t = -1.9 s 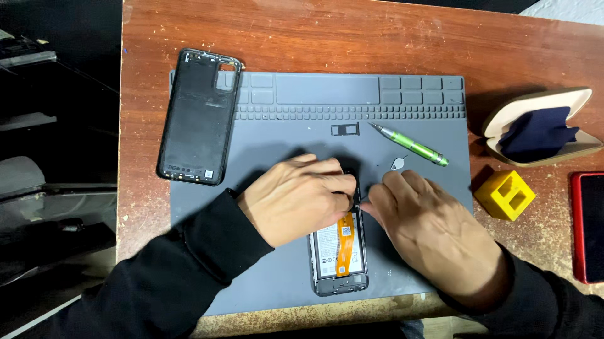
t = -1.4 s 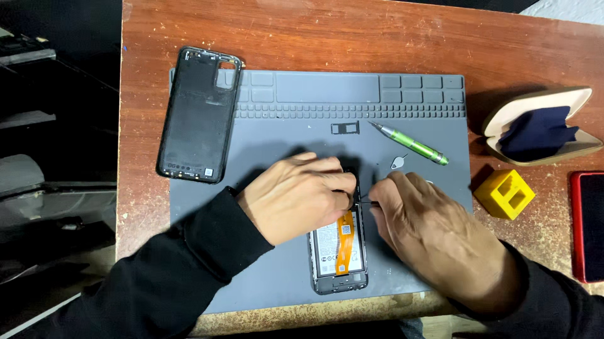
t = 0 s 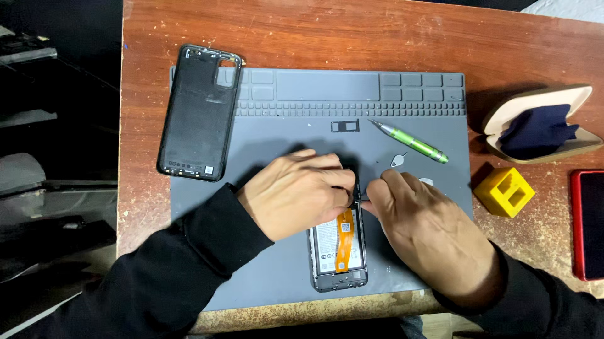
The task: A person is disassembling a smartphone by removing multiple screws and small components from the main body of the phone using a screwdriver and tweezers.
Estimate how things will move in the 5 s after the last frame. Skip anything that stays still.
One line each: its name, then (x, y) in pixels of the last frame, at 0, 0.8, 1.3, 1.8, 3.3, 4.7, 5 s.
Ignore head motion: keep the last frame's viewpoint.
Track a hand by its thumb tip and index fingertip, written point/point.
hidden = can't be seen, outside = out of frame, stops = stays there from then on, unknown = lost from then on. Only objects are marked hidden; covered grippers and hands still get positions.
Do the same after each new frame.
small black screwdriver: (368, 202) (371, 201) (392, 208) (411, 215) (401, 202) (398, 235) (400, 236)
left hand: (342, 198)/(323, 207) (344, 203)/(328, 207) (336, 210)/(333, 216) (346, 243)/(349, 199) (357, 233)/(360, 197) (330, 273)/(301, 214) (332, 271)/(307, 214)
right hand: (363, 205)/(381, 208) (370, 210)/(390, 211) (390, 194)/(415, 200) (402, 218)/(405, 212) (393, 203)/(390, 202) (395, 243)/(389, 223) (391, 240)/(382, 222)

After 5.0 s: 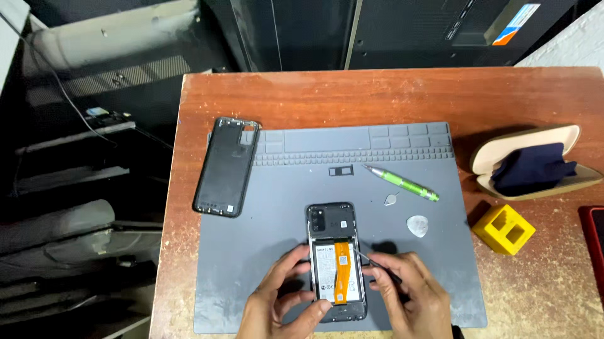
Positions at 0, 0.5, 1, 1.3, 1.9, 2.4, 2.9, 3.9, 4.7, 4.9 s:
opened smartphone with exposed battery: (336, 261) (337, 259) (344, 255) (349, 258) (327, 270) stops
small black screwdriver: (385, 269) (385, 270) (381, 269) (389, 268) (387, 266) (394, 243) (391, 246) (390, 249) (393, 240) (396, 241)
left hand: (326, 302)/(306, 249) (328, 282)/(311, 235) (337, 274)/(327, 229) (340, 278)/(329, 234) (321, 294)/(302, 246) (295, 265)/(297, 249) (310, 208)/(308, 208) (346, 230)/(338, 231) (348, 233)/(340, 225) (338, 216)/(335, 208)
right hand: (377, 272)/(370, 257) (377, 269)/(372, 258) (378, 270)/(373, 259) (387, 271)/(385, 258) (386, 270)/(381, 258) (392, 248)/(387, 237) (387, 249)/(382, 239) (384, 251)/(375, 238) (388, 245)/(389, 232) (389, 242)/(388, 239)

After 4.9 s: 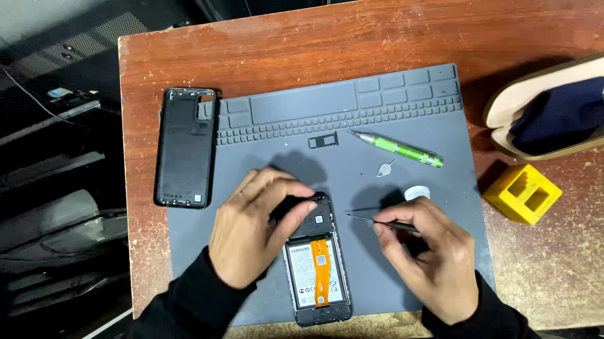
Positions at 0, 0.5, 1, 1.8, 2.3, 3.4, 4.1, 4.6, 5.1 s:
small black screwdriver: (389, 224) (387, 222) (384, 223) (371, 225) (365, 226) (364, 228) (345, 229) (328, 216) (321, 221)
left hand: (314, 203)/(310, 194) (295, 193)/(293, 188) (296, 195)/(294, 191) (298, 196)/(295, 193) (297, 196)/(296, 193) (297, 198)/(296, 195) (293, 199)/(291, 197) stops
right hand: (380, 225)/(378, 222) (380, 223)/(375, 221) (375, 224)/(373, 220) (362, 228)/(361, 221) (356, 230)/(355, 221) (354, 229)/(354, 224) (344, 234)/(340, 224) (332, 223)/(346, 224) (320, 230)/(336, 233)

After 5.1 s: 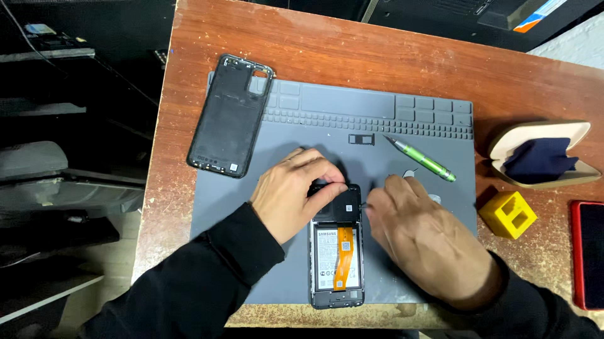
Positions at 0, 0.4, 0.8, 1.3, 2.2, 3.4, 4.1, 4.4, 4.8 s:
small black screwdriver: (368, 206) (367, 206) hidden hidden (370, 203) (407, 223) (390, 212) stops
left hand: (343, 184)/(336, 184) (343, 184)/(334, 184) (342, 185)/(335, 186) (341, 186)/(334, 186) (342, 186)/(335, 187) (352, 215)/(350, 194) (338, 292)/(309, 208) (336, 312)/(319, 240) (332, 300)/(323, 233)
right hand: (367, 214)/(381, 219) (364, 216)/(376, 214) (358, 216)/(385, 217) (362, 215)/(376, 215) (367, 217)/(379, 218) (401, 234)/(400, 226) (377, 275)/(384, 237) (355, 311)/(376, 253) (357, 302)/(375, 246)

